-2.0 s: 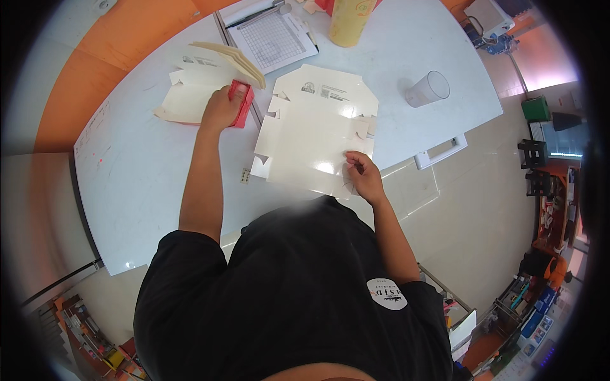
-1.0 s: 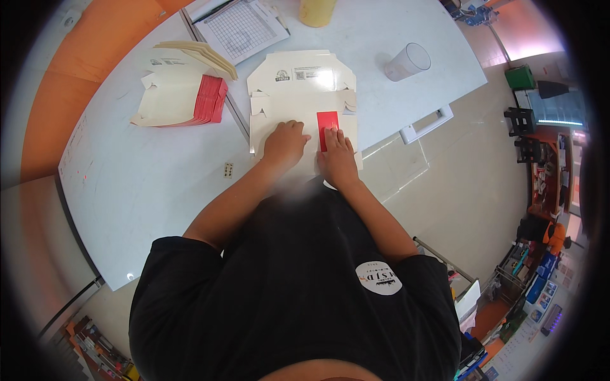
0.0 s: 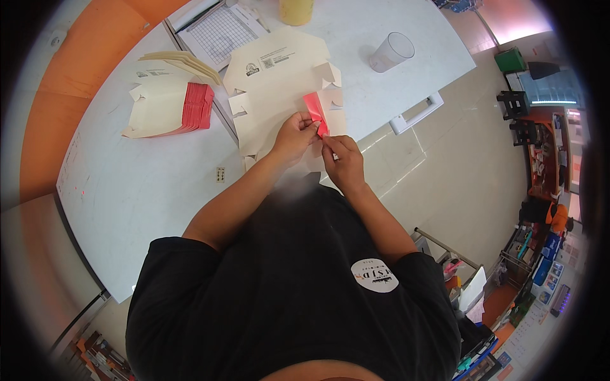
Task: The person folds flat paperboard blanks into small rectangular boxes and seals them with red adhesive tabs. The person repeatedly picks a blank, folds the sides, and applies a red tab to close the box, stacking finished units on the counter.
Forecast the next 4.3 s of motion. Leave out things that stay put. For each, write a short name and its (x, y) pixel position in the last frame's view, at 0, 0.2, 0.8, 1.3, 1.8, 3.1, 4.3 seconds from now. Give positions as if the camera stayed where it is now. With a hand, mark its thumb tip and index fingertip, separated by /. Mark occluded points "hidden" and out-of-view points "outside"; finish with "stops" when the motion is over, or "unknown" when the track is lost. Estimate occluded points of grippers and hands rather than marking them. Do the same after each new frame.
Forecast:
cream and red paperboard box blank: (284, 98) (288, 101) (285, 112) (285, 116) (284, 116) (162, 94) (180, 95)
cream and red paperboard box blank: hidden hidden hidden (307, 62) (307, 62) (307, 62) (289, 110)
left hand: (316, 123)/(318, 117) (320, 130)/(321, 126) (315, 141)/(315, 143) (317, 141)/(319, 144) (319, 142)/(316, 143) (188, 95)/(184, 107) (296, 155)/(284, 125)
right hand: (326, 144)/(325, 137) (326, 141)/(326, 134) (332, 100)/(337, 95) (321, 128)/(323, 130) (322, 130)/(322, 126) (331, 137)/(330, 137) (325, 143)/(340, 124)

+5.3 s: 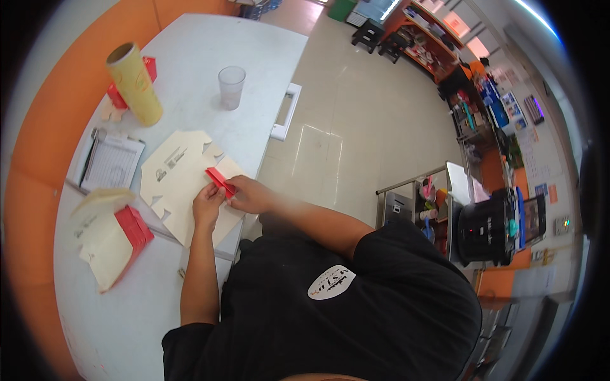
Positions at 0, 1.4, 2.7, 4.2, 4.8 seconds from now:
cream and red paperboard box blank: (191, 189) (193, 185) (192, 187) (194, 203) (180, 200)
left hand: (223, 187)/(216, 180) (219, 192)/(214, 184) (221, 202)/(218, 199) (233, 198)/(234, 197) (235, 209)/(229, 199)
right hand: (231, 202)/(227, 183) (228, 203)/(224, 197) (213, 170)/(218, 157) (234, 193)/(233, 190) (252, 183)/(248, 179)

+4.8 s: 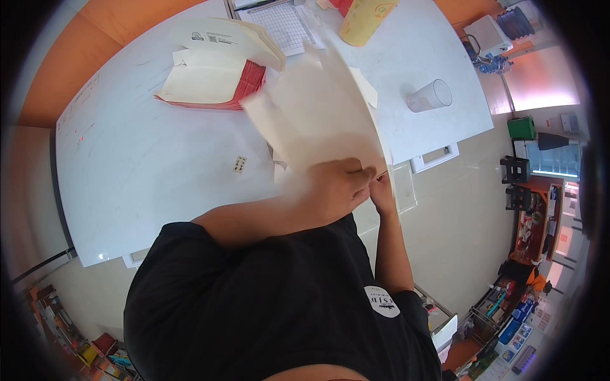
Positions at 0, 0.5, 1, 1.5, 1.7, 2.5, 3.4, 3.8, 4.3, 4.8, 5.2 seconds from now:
cream and red paperboard box blank: (319, 119) (218, 66) (224, 69) stops
cream and red paperboard box blank: (345, 83) (345, 83) (326, 125) (325, 123) (326, 123) (324, 116) (323, 118) (323, 124) stops
left hand: (358, 182)/(362, 171) (249, 72)/(237, 76) (305, 121)/(300, 104) (343, 147)/(336, 139) (358, 150)/(351, 143) (347, 138)/(350, 135) (352, 149)/(356, 150) (351, 149)/(353, 148) (352, 154)/(353, 154) (353, 157)/(350, 154) (345, 165)/(344, 162)
right hand: (366, 170)/(365, 164) (363, 166)/(363, 161) (362, 163)/(379, 149) (344, 163)/(360, 143) (350, 164)/(363, 148) (363, 172)/(370, 167) (359, 159)/(362, 154) (354, 164)/(355, 159) (355, 164)/(356, 161) (372, 144)/(370, 145) (369, 131)/(373, 130)

